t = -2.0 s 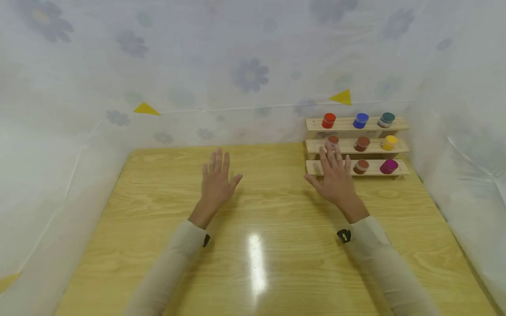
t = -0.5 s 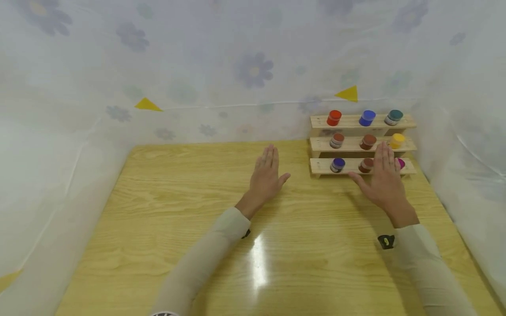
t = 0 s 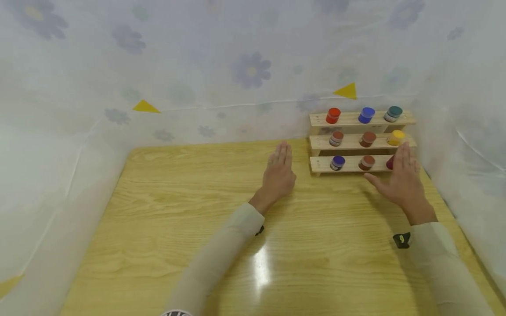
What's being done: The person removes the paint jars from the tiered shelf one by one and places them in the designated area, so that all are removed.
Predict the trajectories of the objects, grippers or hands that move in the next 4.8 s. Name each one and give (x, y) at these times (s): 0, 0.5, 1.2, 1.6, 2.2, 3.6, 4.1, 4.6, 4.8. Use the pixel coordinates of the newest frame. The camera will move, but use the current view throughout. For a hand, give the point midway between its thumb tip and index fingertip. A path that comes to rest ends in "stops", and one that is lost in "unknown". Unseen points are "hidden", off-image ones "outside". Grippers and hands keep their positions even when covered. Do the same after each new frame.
left hand: (292, 157) (306, 158) (322, 171) (325, 176) (323, 177) (322, 178) (322, 178) (323, 178) (317, 180)
right hand: (387, 161) (396, 164) (400, 170) (397, 172) (398, 172) stops

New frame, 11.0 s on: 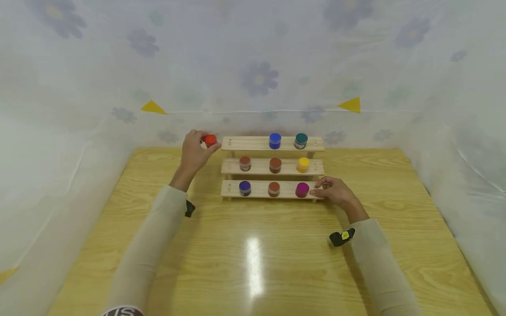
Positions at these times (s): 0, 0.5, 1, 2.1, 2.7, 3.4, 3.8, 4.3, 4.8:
red paint jar: (210, 140) (199, 153) (196, 162) (201, 172) stops
left hand: (217, 141) (206, 152) (203, 162) (206, 173) (208, 170) (212, 158) (218, 149) (230, 144) (246, 139)

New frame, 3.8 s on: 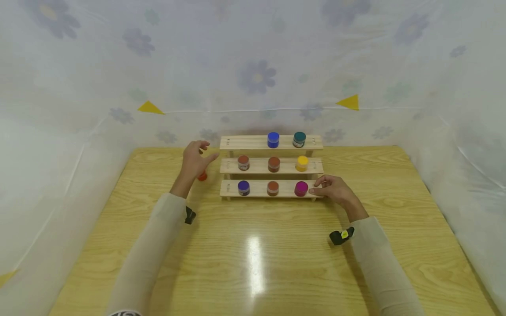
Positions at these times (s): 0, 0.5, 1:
left hand: (216, 149) (228, 144) (244, 138)

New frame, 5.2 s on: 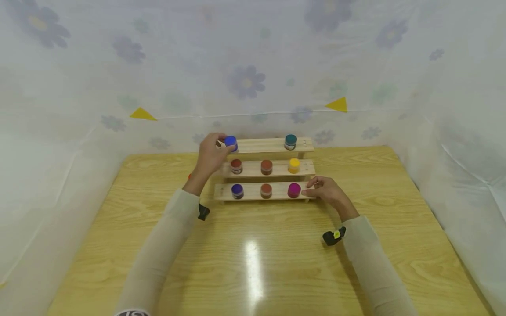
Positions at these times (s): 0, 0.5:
bright blue paint jar: (231, 143) (221, 145)
left hand: (233, 143) (223, 144)

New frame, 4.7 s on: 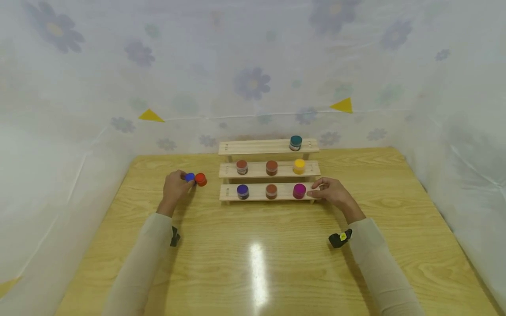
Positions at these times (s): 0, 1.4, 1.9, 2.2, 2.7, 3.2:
left hand: (191, 178) (207, 165) (216, 159) (221, 156) (228, 153) (241, 148)

